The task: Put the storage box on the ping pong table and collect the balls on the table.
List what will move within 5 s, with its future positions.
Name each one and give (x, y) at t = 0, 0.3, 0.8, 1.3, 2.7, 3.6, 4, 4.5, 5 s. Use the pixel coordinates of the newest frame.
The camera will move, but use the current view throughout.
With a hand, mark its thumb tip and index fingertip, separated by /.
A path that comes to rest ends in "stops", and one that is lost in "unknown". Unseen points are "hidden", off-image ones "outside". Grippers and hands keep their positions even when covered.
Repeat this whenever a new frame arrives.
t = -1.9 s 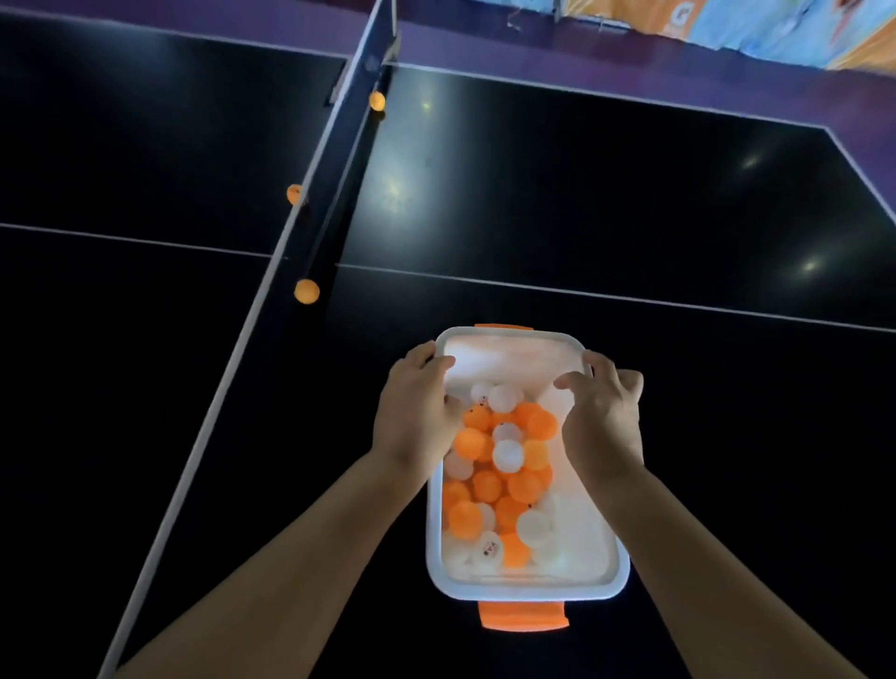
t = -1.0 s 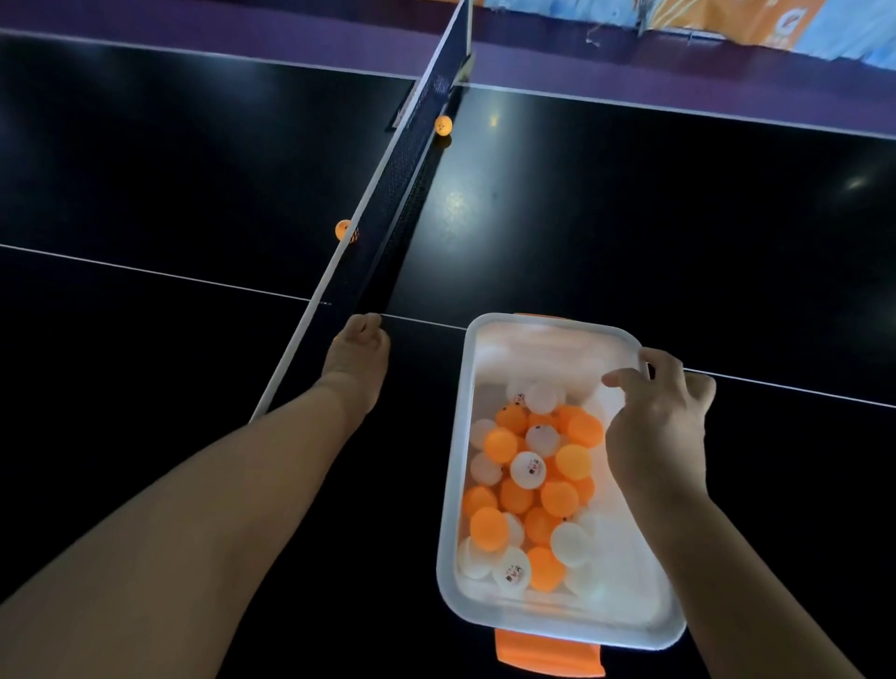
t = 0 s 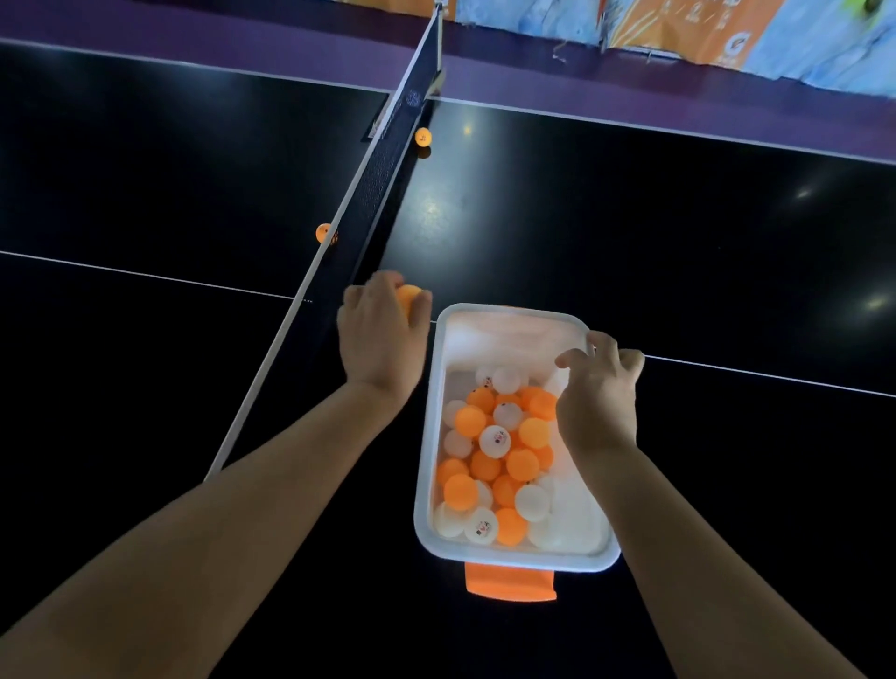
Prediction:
white plastic storage box with orange latches: (514, 437) (514, 433) (515, 347) (493, 247) (485, 252) stops
orange ping pong ball: (407, 298) (504, 436) hidden hidden hidden hidden hidden hidden hidden
left hand: (423, 289)/(401, 280) (472, 420)/(447, 352) (435, 345)/(453, 348) (434, 225)/(447, 232) outside unknown
right hand: (602, 393)/(572, 363) (604, 436)/(596, 381) (594, 372)/(584, 332) (553, 244)/(549, 221) outside unknown

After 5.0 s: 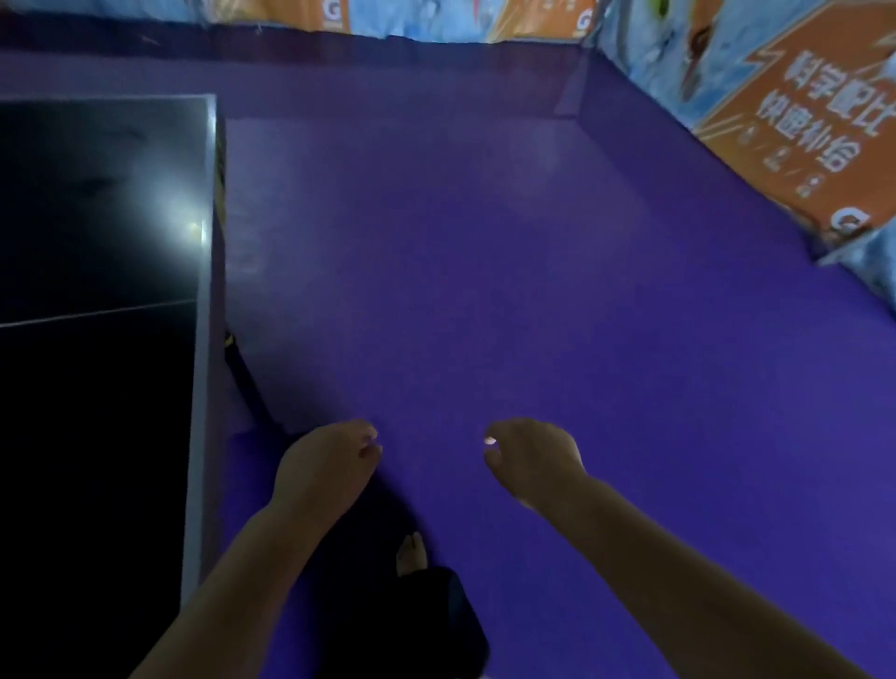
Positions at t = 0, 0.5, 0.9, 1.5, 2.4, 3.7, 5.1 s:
left hand: (366, 439)/(364, 439) (390, 227)/(382, 234) (380, 132)/(371, 139) (277, 30)/(269, 29) outside outside outside
right hand: (493, 439)/(488, 435) (469, 232)/(469, 240) (452, 127)/(451, 135) (358, 38)/(360, 46) outside outside outside

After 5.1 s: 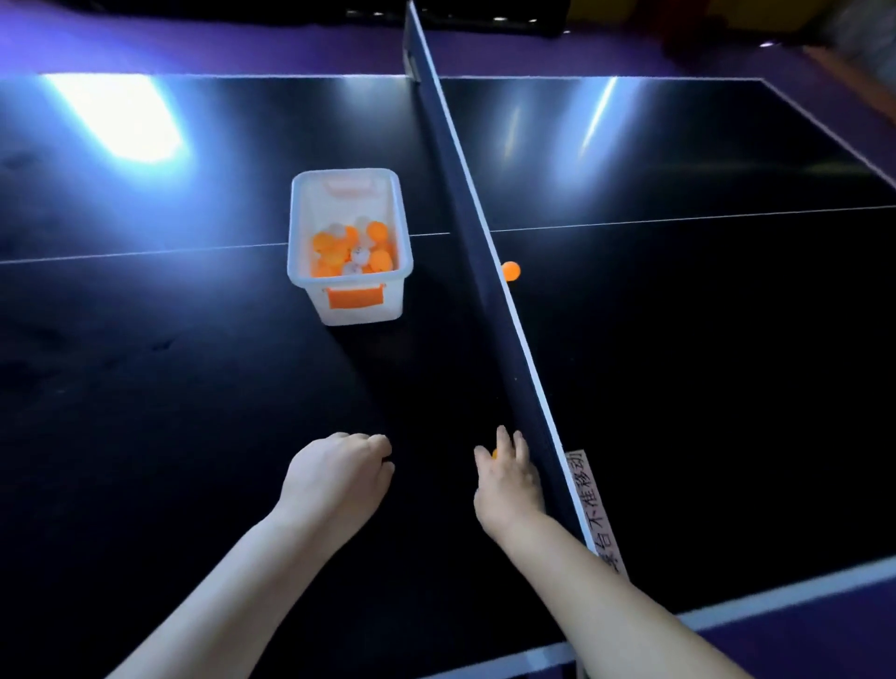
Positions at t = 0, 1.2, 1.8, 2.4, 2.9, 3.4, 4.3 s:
white plastic storage box with orange latches: (350, 245) (350, 241) (348, 242) (370, 336) (410, 446) (435, 470) (431, 471)
orange ping pong ball: (510, 272) (510, 272) (516, 244) hidden hidden hidden hidden
white ping pong ball: (582, 592) (582, 592) (582, 592) (582, 592) (582, 592) (582, 592) (555, 485)
left hand: (390, 448)/(383, 452) (400, 293)/(394, 251) (385, 284)/(394, 284) (402, 430)/(412, 426) (418, 599)/(441, 588) (475, 635)/(495, 616) (537, 618)/(495, 606)
right hand: (491, 484)/(479, 447) (516, 219)/(517, 204) (501, 233)/(511, 224) (434, 285)/(438, 265) (599, 453)/(589, 439) (636, 577)/(622, 554) (549, 516)/(555, 458)

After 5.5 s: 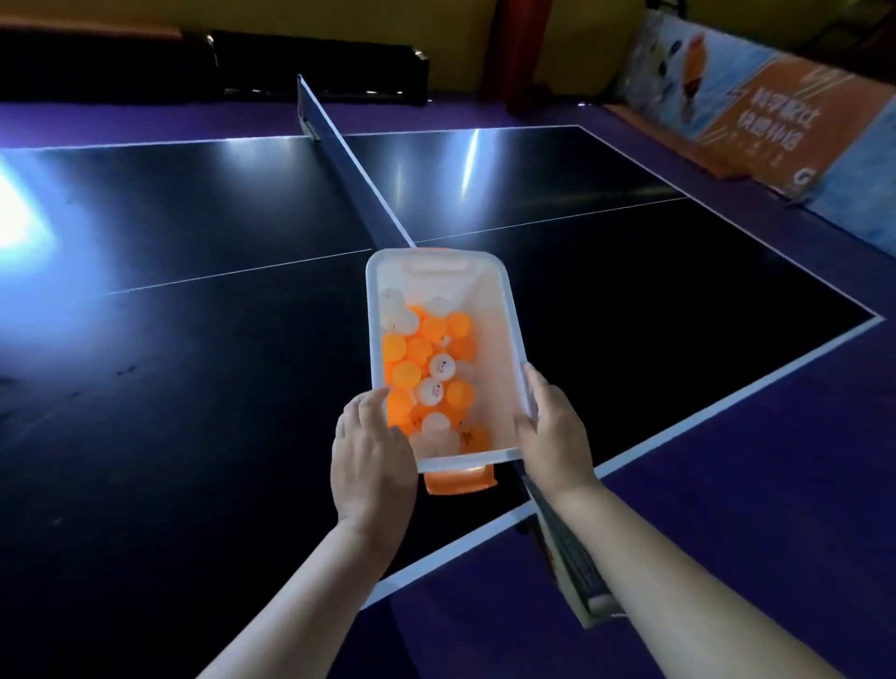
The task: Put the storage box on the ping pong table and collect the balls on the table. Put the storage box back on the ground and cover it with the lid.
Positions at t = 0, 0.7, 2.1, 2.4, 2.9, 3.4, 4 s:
white plastic storage box with orange latches: (445, 361) outside outside outside outside outside (869, 459)
left hand: (387, 426)/(378, 387) outside outside outside outside outside outside
right hand: (520, 407)/(528, 356) outside outside outside outside outside/(895, 340) (852, 435)/(842, 426)

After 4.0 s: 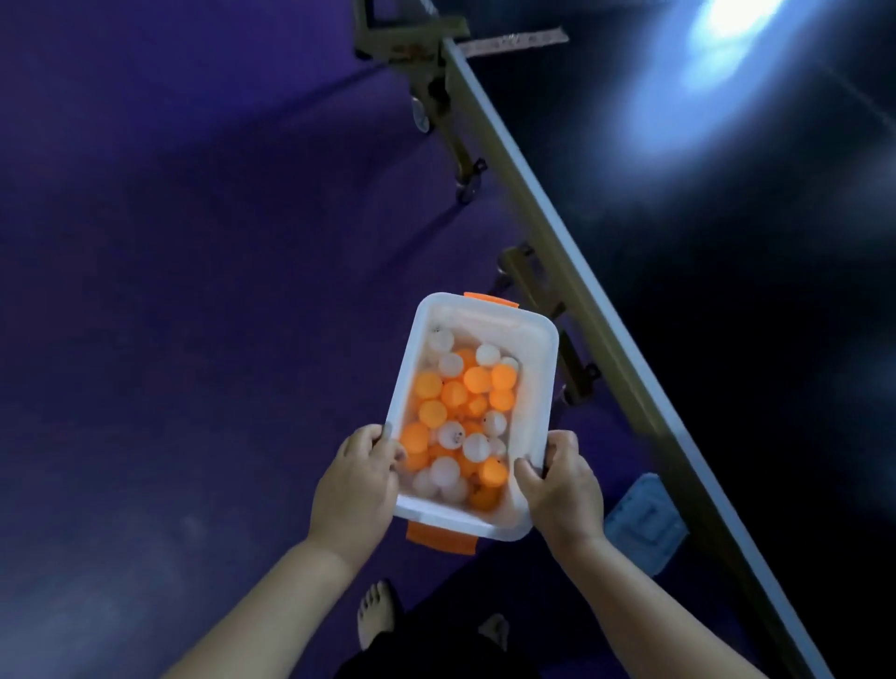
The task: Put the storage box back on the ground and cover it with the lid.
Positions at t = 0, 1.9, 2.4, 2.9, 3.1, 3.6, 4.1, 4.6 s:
white plastic storage box with orange latches: (469, 416) (542, 492) (533, 488) (525, 521) (527, 525) (505, 502) (506, 505) (516, 512)
blue lid with orange handle: (645, 524) (638, 524) (596, 506) (548, 487) (548, 486) (532, 473) (529, 466) (530, 478)
left hand: (385, 479)/(397, 465) (515, 481)/(513, 472) (509, 489)/(505, 486) (503, 479)/(502, 491) (515, 495)/(507, 495) (490, 468)/(478, 448) (514, 493)/(494, 478) (491, 471)/(484, 461)
right hand: (520, 454)/(539, 447) (636, 561)/(639, 568) unknown

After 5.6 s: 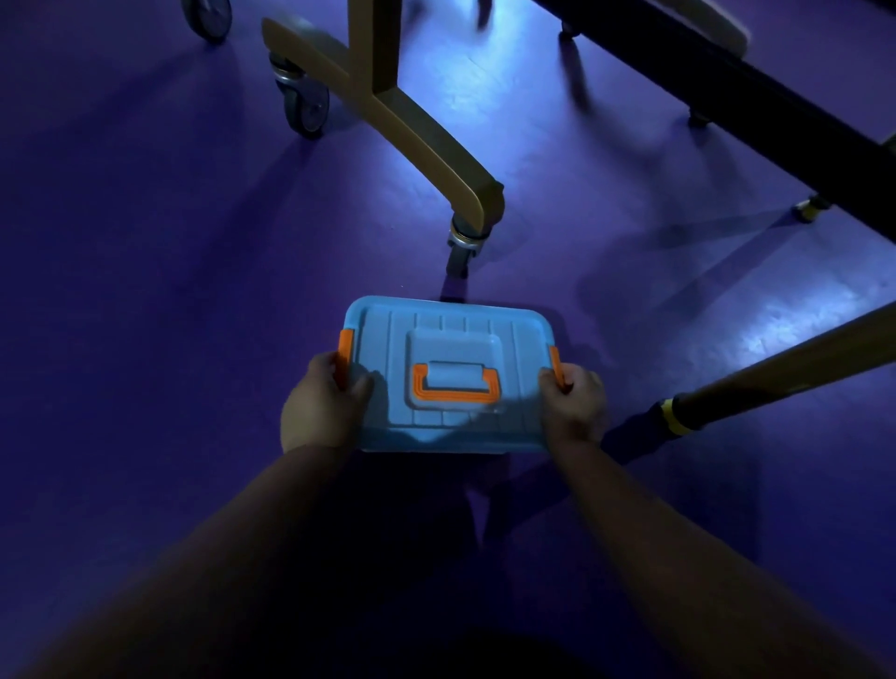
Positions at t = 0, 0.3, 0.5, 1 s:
white plastic storage box with orange latches: (441, 449) (458, 442) (478, 427) (516, 383)
blue lid with orange handle: (451, 374) (464, 366) (504, 344) (561, 312)
left hand: (368, 373)/(342, 360) (376, 365)/(357, 385) (436, 368)/(414, 388) (504, 378)/(501, 366)
right hand: (547, 370)/(550, 377) (546, 379)/(593, 381) (532, 372)/(544, 396) (576, 348)/(583, 360)

